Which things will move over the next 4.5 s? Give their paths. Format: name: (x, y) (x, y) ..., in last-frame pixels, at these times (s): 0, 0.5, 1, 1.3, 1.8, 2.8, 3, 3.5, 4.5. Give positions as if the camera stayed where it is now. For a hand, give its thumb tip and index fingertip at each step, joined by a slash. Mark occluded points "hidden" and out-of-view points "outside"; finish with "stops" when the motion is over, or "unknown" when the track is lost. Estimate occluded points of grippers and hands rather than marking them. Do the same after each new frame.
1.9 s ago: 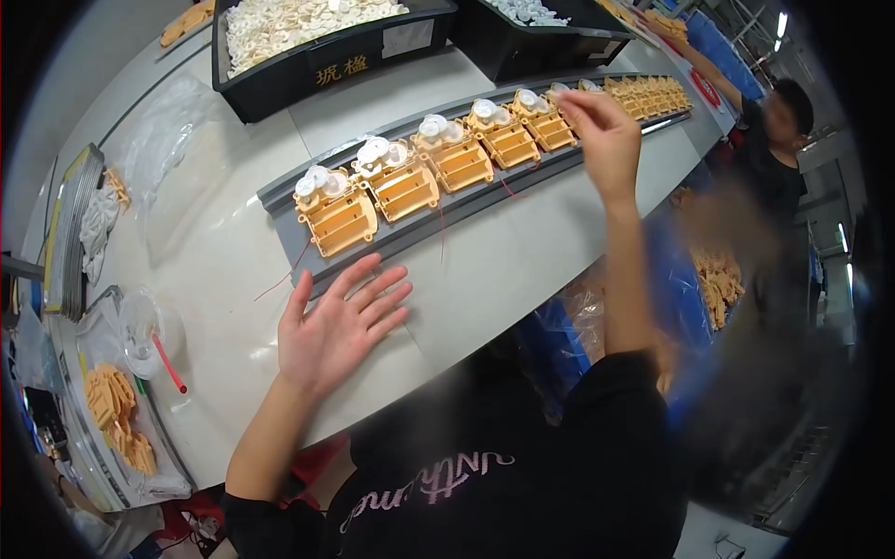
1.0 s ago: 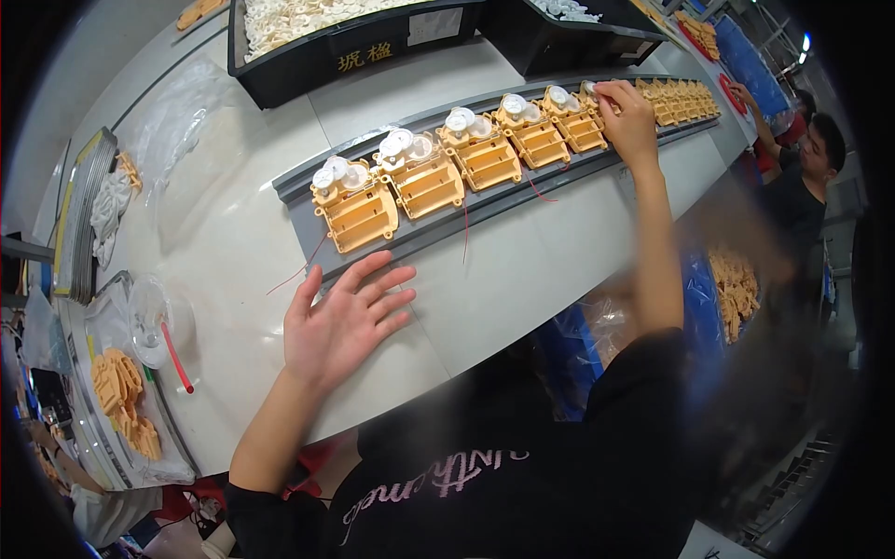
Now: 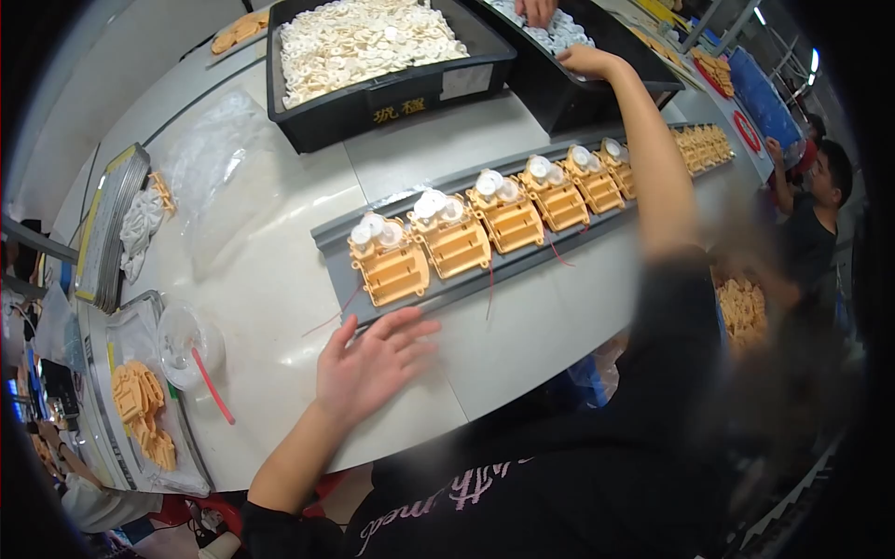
small white gear: hidden hidden hidden hidden (419, 63) (640, 139) (641, 138) (638, 139) hidden
left hand: (352, 309)/(421, 310) (351, 314)/(419, 317) (343, 312)/(411, 314) (351, 312)/(419, 314) (378, 312)/(438, 310) (347, 310)/(412, 311) (346, 307)/(410, 308) unknown
right hand: (561, 64)/(560, 62) (564, 60)/(556, 49) (625, 58)/(621, 45) (435, 40)/(433, 25) (426, 64)/(416, 56) (646, 140)/(647, 136) (648, 144)/(649, 139) (649, 144)/(649, 138) (668, 130)/(646, 116)

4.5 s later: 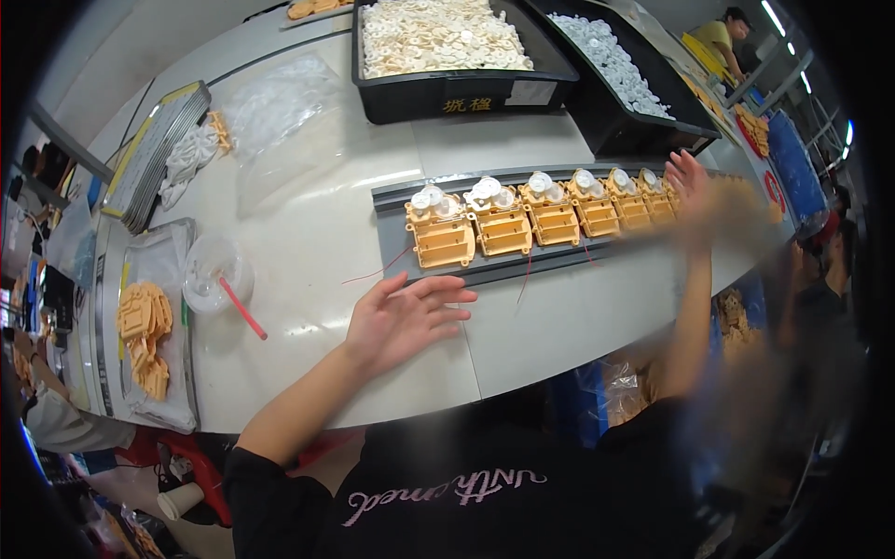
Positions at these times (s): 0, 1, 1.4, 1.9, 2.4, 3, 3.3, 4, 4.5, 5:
red-handled brush: (239, 305) (199, 256) (196, 246) (219, 231) (266, 182) (524, 150) (552, 235) (541, 254) (520, 281) (564, 275)
left hand: (400, 269)/(457, 280) (466, 257)/(497, 273) (459, 257)/(493, 272) (444, 257)/(488, 268) (433, 255)/(484, 266) (394, 270)/(407, 259) (415, 288)/(426, 268) (418, 291)/(431, 271) stops
right hand: (693, 166)/(675, 152) (183, 249)/(218, 251) (171, 236)/(215, 245) (191, 203)/(231, 230) (282, 127)/(277, 155) (605, 147)/(570, 149) (626, 229)/(571, 234) (598, 247)/(545, 250) (532, 292)/(519, 280) (577, 292)/(568, 279)

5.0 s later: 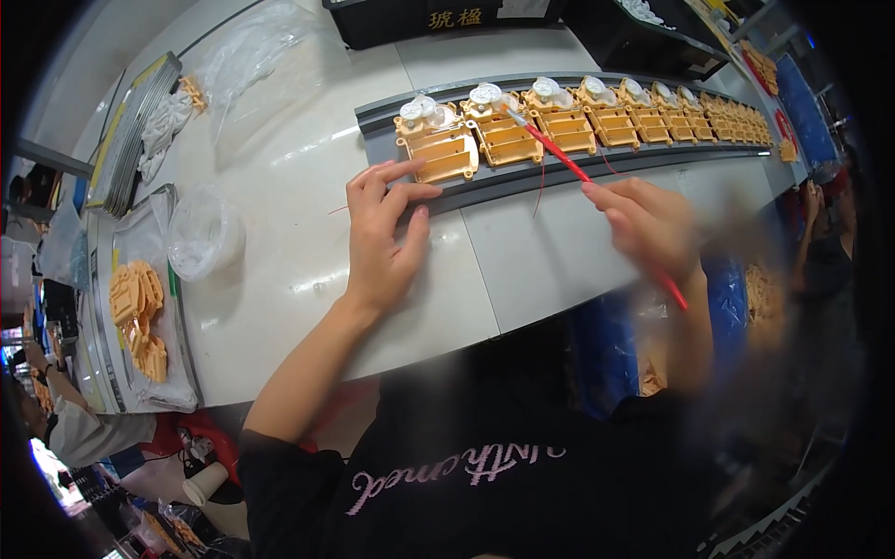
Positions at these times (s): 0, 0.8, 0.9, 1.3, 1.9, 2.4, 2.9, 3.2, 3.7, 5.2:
red-handled brush: (590, 184) (625, 178) (648, 172) (646, 155) (656, 165) (641, 188) (669, 174) (675, 173) (679, 171) (235, 141)
right hand: (607, 203)/(596, 189) (654, 190)/(623, 175) (684, 180)/(644, 166) (697, 154)/(657, 150) (693, 156)/(653, 155) (646, 200)/(637, 185) (683, 179)/(670, 167) (688, 179)/(675, 169) (700, 173)/(680, 166) (236, 94)/(223, 143)

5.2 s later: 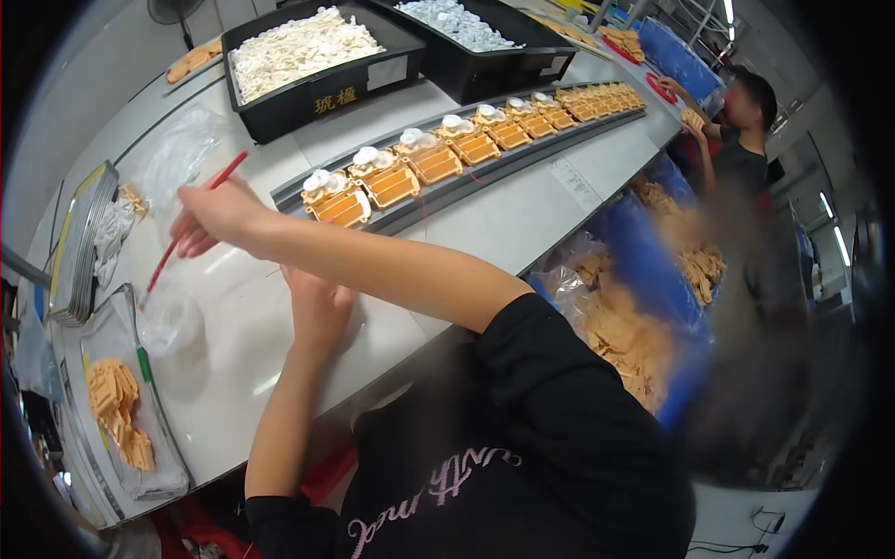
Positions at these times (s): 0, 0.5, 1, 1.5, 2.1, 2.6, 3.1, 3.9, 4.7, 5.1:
red-handled brush: (186, 226) (452, 108) (589, 154) (575, 155) (586, 151) (586, 145) (603, 130) (606, 130) (585, 120) (509, 89)
left hand: (349, 272)/(344, 229) (341, 266)/(346, 248) (330, 267)/(337, 252) (326, 269)/(334, 254) (326, 269)/(335, 255) (326, 269)/(336, 255) (325, 267)/(334, 254) (326, 268)/(334, 254) (305, 254)/(307, 233) (308, 226)/(287, 211)
right hand: (183, 187)/(177, 229) (505, 106)/(482, 106) (612, 157)/(597, 154) (599, 149)/(578, 150) (603, 140)/(584, 142) (590, 137)/(581, 138) (606, 121)/(598, 124) (608, 118)/(600, 123) (629, 119)/(610, 123) (609, 109)/(571, 105)

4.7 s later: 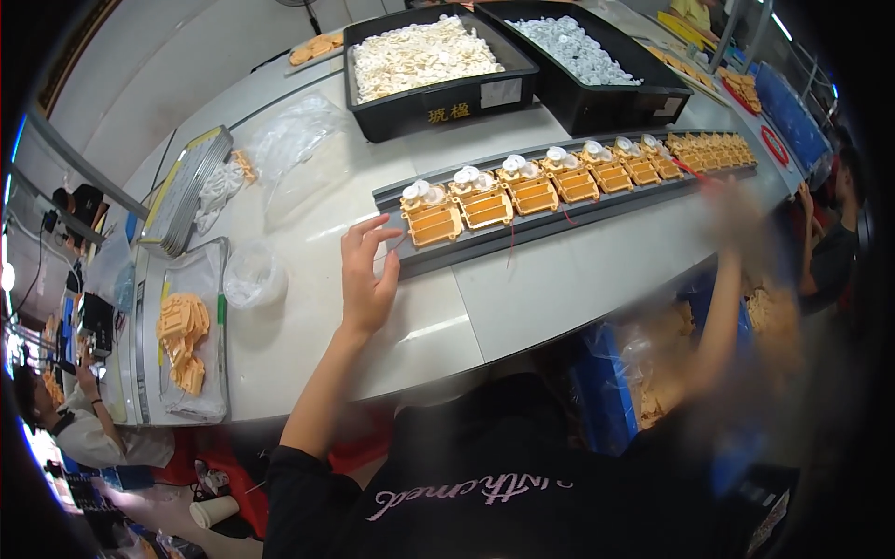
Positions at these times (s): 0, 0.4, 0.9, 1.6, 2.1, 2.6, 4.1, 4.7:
red-handled brush: (695, 175) (609, 133) (261, 314) (266, 303) (269, 294) stops
orange gearbox base with white gears: (431, 215) (431, 215) (431, 215) (422, 206) (500, 303) (570, 354) (574, 373) (561, 407)
orange gearbox cover: hidden hidden hidden hidden (695, 369) (616, 367) (582, 366) (561, 384)
left hand: (395, 254)/(401, 235) (404, 229)/(389, 210) (418, 206)/(398, 200) (389, 205)/(393, 201) (457, 310)/(457, 274) (548, 361)/(550, 320) (564, 376)/(556, 335) (549, 403)/(544, 374)
right hand: (737, 180)/(719, 181) (705, 171)/(669, 160) (264, 318)/(272, 306) (683, 357)/(686, 351) (689, 376)/(694, 370) (643, 377)/(651, 340) (602, 374)/(622, 346) (566, 392)/(578, 370)

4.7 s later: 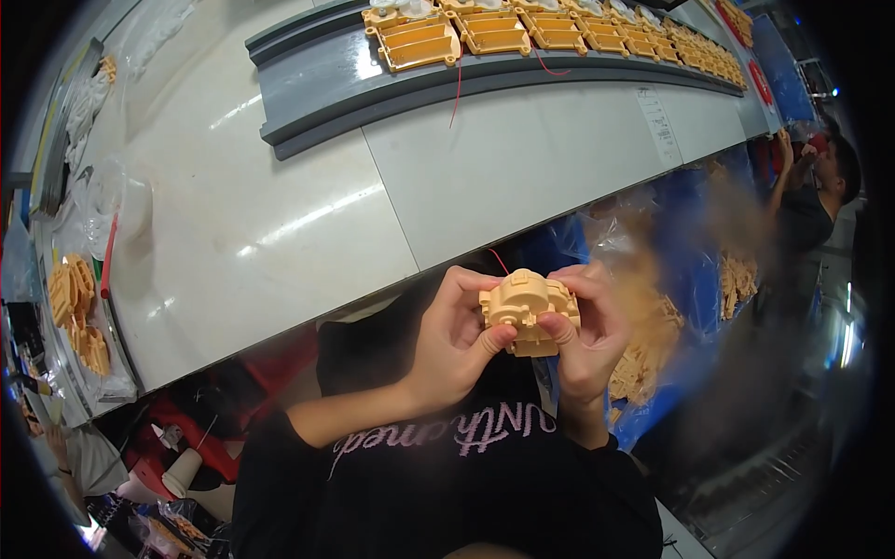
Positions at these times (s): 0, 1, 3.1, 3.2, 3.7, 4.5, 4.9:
orange gearbox base with white gears: (529, 333) (422, 356) (280, 398) (269, 400) (82, 364) (66, 343) (66, 343)
orange gearbox base with white gears: (414, 35) (414, 35) (414, 35) (414, 35) (414, 35) (413, 29) (370, 62)
orange gearbox cover: (529, 303) (419, 334) (278, 376) (267, 377) (80, 352) (69, 333) (69, 333)
left hand: (514, 331)/(502, 285) (421, 388)/(387, 319) (298, 420)/(254, 391) (282, 424)/(242, 392) (67, 373)/(74, 369) (139, 402)/(124, 375) (304, 162)/(334, 99)
right hand: (537, 315)/(551, 282) (448, 347)/(462, 324) (301, 389)/(286, 372) (288, 394)/(272, 381) (373, 287)/(345, 256) (442, 42)/(442, 35) (418, 91)/(415, 88)

